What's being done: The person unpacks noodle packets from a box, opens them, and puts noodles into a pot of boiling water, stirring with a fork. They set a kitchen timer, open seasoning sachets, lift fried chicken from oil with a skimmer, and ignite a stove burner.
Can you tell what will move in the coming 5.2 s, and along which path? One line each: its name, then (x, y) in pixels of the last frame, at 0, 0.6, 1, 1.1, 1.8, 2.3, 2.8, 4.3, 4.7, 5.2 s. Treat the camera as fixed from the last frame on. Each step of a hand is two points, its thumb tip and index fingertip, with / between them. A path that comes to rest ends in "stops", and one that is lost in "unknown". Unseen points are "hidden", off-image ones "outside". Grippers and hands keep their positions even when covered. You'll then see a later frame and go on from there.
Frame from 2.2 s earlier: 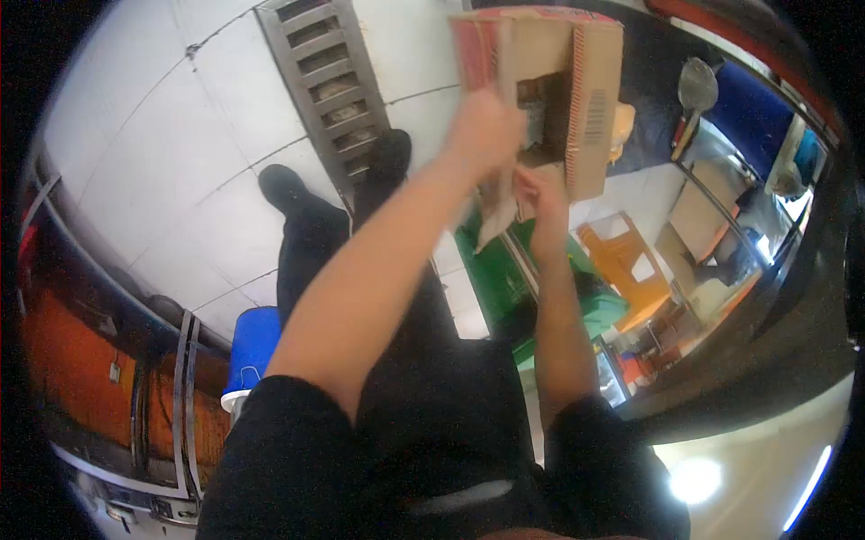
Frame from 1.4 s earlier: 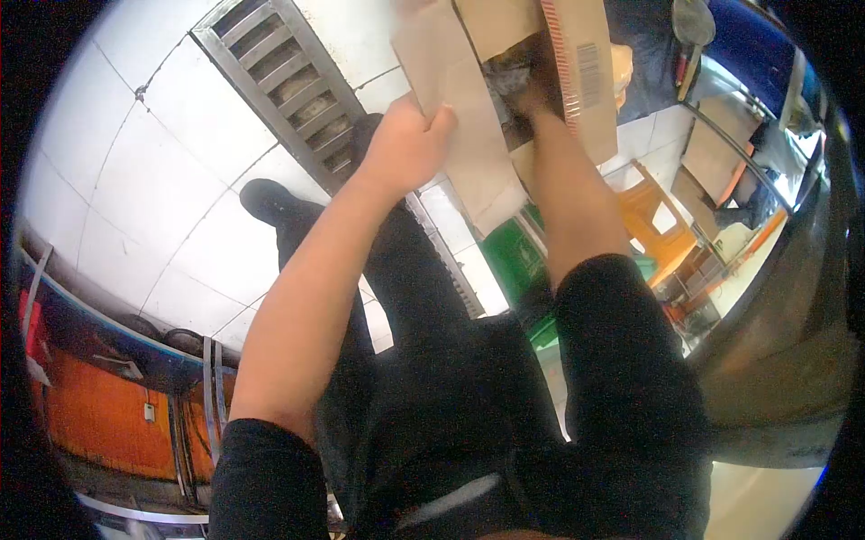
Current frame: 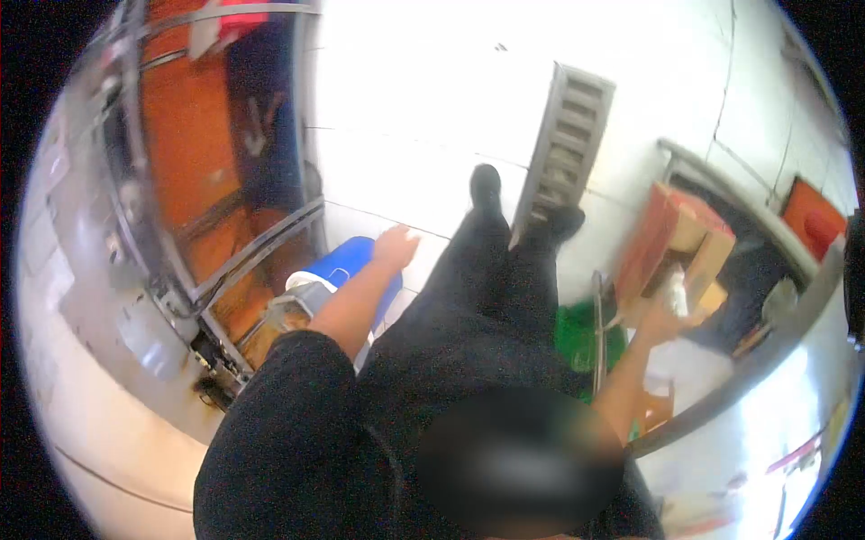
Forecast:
white and red instant noodle packet: hidden hidden (145, 319) (155, 304) (119, 259) (95, 276) (95, 280) (90, 274) (95, 276) (85, 283)
white and red instant noodle packet: (676, 290) (332, 303) (126, 296) (124, 251) (122, 114) stops
left hand: (419, 237)/(406, 229) (231, 326)/(211, 283) (152, 337)/(145, 311) (161, 320)/(158, 306) (119, 272)/(125, 268) (99, 280)/(102, 286) (99, 280)/(97, 282) (97, 276)/(99, 274) (97, 279)/(101, 278) (88, 284)/(87, 283)
right hand: (662, 294)/(677, 303) (209, 347)/(190, 303) (109, 329)/(108, 304) (100, 283)/(106, 264) (89, 228)/(91, 223) (91, 276)/(91, 273) (93, 285)/(93, 282) (82, 280)/(82, 279) (90, 277)/(91, 273) (83, 283)/(82, 281)

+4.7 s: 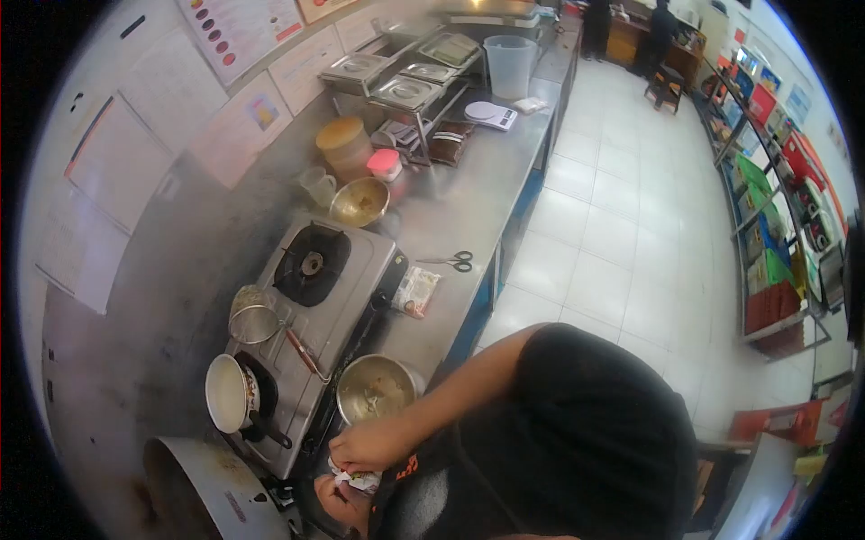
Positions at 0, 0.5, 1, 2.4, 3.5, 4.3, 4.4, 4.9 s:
white and red instant noodle packet: (354, 477) (350, 482) (347, 486) (348, 476) (335, 500) (344, 486) (336, 485) (329, 472)
left hand: (342, 480)/(339, 479) (351, 485)/(335, 478) (335, 501)/(336, 496) (353, 488)/(355, 486) (317, 517)/(300, 492) (338, 496)/(315, 484) (351, 474)/(309, 482) (347, 462)/(309, 486)
right hand: (357, 476)/(353, 468) (352, 481)/(345, 474) (353, 464)/(352, 464) (358, 471)/(354, 467) (334, 474)/(322, 475) (334, 467)/(328, 463) (331, 468)/(325, 465) (330, 458)/(326, 454)

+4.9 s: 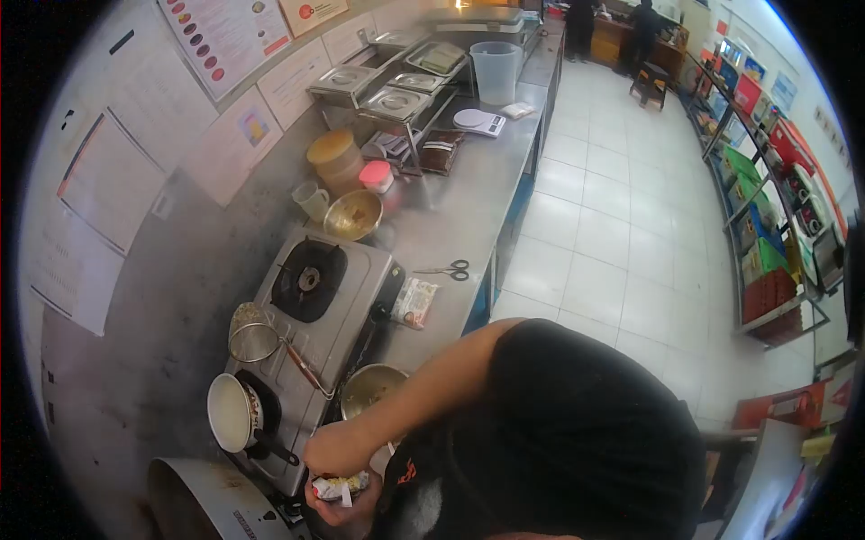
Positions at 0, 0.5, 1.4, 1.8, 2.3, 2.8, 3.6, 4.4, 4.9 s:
white and red instant noodle packet: (339, 487) (279, 495) (299, 502) (312, 497) (307, 491) (317, 499) (304, 492) (317, 479) (310, 477)
clear seasoning oil sachet: hidden hidden (293, 275) (367, 381) stops
white and orange seasoning powder sachet: hidden hidden hidden hidden hidden hidden (351, 360) (390, 347) (390, 347)
left hand: (356, 476)/(319, 502) (345, 461)/(293, 489) (359, 479)/(304, 505) (368, 470)/(310, 497) (362, 464)/(312, 474) (364, 469)/(316, 483) (357, 467)/(305, 499) (361, 473)/(324, 459) (352, 469)/(323, 462)
right hand: (339, 473)/(335, 470) (317, 469)/(302, 467) (322, 290)/(321, 288) (360, 404)/(341, 410) (345, 460)/(335, 462) (343, 478)/(345, 476) (330, 359)/(331, 363) (354, 467)/(324, 456) (346, 470)/(317, 450)

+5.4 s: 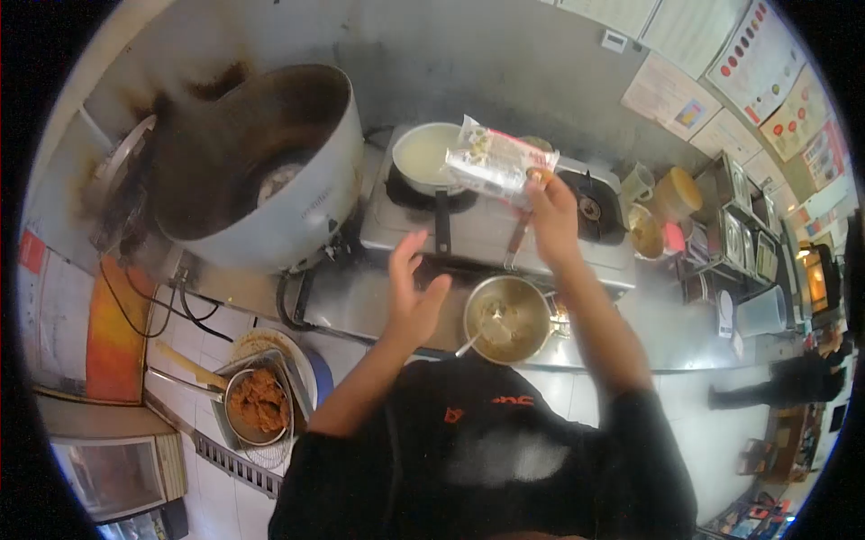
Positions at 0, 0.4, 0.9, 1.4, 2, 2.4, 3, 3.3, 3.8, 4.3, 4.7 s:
white and red instant noodle packet: (497, 163) (449, 142) (437, 126) (448, 113) (412, 219) (393, 294) (402, 293) stops
white and red instant noodle packet: (596, 317) (596, 317) (596, 317) (596, 317) (596, 317) (596, 317) (601, 314) (542, 335) (466, 330) (509, 366) (488, 349)
left hand: (445, 277)/(415, 236) (367, 321)/(353, 303) (336, 336)/(329, 328) (350, 328)/(343, 321) (379, 314)/(372, 298) (383, 305)/(361, 289) (389, 302)/(362, 278) (479, 345)/(483, 297) (492, 345)/(475, 305) (495, 359)/(513, 336) (472, 329)/(490, 323)
right hand: (530, 183)/(522, 174) (452, 128)/(458, 122) (444, 108)/(452, 104) (462, 105)/(469, 101) (442, 274)/(433, 265) (551, 310)/(555, 298) (589, 319)/(631, 312) (563, 346)/(556, 299) (511, 346)/(517, 323) (533, 334)/(529, 329) (535, 326)/(541, 311)

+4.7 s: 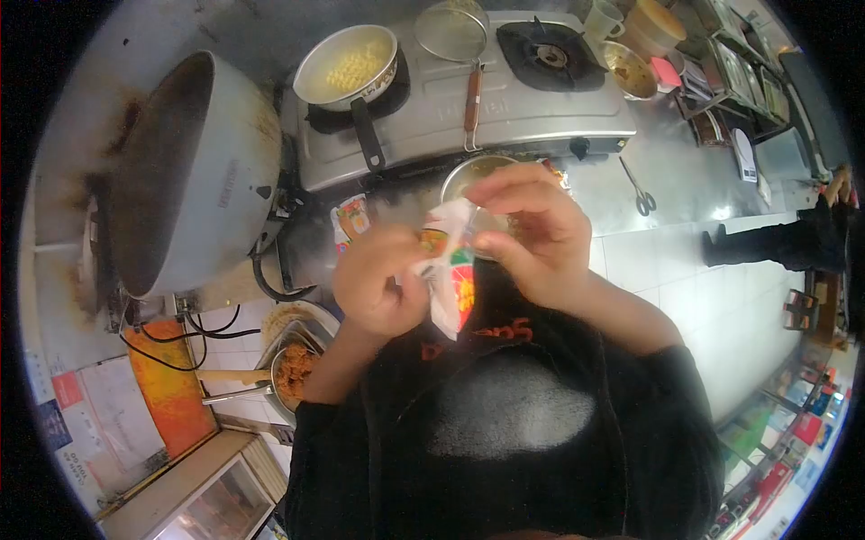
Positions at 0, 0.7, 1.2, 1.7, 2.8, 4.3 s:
white and red instant noodle packet: (450, 267) (446, 282) (454, 295) (446, 291) (474, 284) (451, 262)
left hand: (407, 258)/(423, 245) (437, 281)/(438, 271) (449, 292)/(453, 277) (464, 298)/(451, 276) (470, 283)/(474, 262) (420, 248)/(465, 205)
right hand: (482, 232)/(483, 210) (468, 288)/(471, 264) (475, 297)/(483, 274) (492, 303)/(490, 279) (492, 308)/(501, 286) (578, 240)/(572, 218)

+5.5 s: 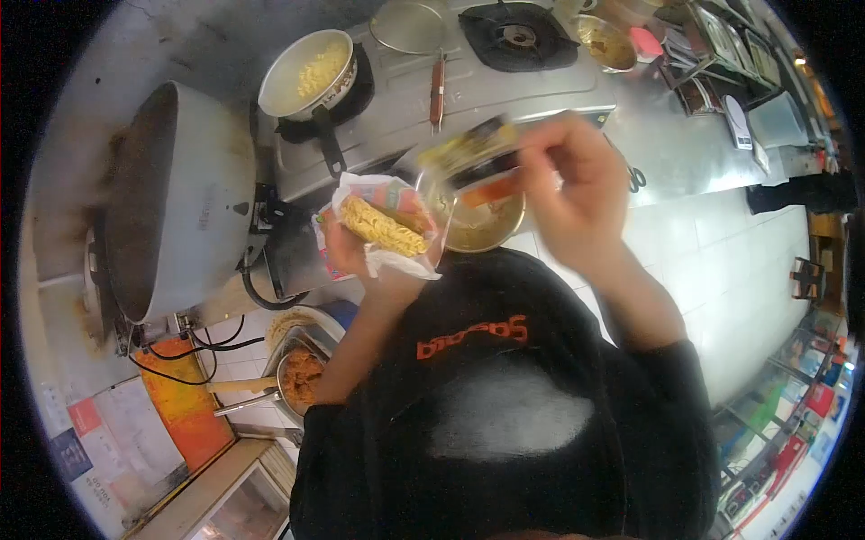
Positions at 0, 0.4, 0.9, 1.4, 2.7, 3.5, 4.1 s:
white and red instant noodle packet: (384, 227) (392, 258) (414, 262) (416, 262) (432, 228) (422, 229) (326, 77)
clear seasoning oil sachet: (472, 162) (548, 155) (548, 155) (548, 155) (548, 155) (548, 155) hidden
left hand: (417, 239)/(353, 202) (369, 258)/(421, 219) (362, 255)/(379, 214) (355, 255)/(373, 212) (460, 270)/(395, 179) (427, 207)/(416, 182) (355, 123)/(317, 99)
right hand: (522, 157)/(524, 155) (568, 165)/(574, 149) (448, 252)/(426, 230) (432, 239)/(425, 234) (552, 182)/(556, 155) (424, 255)/(423, 181) (372, 81)/(362, 62)

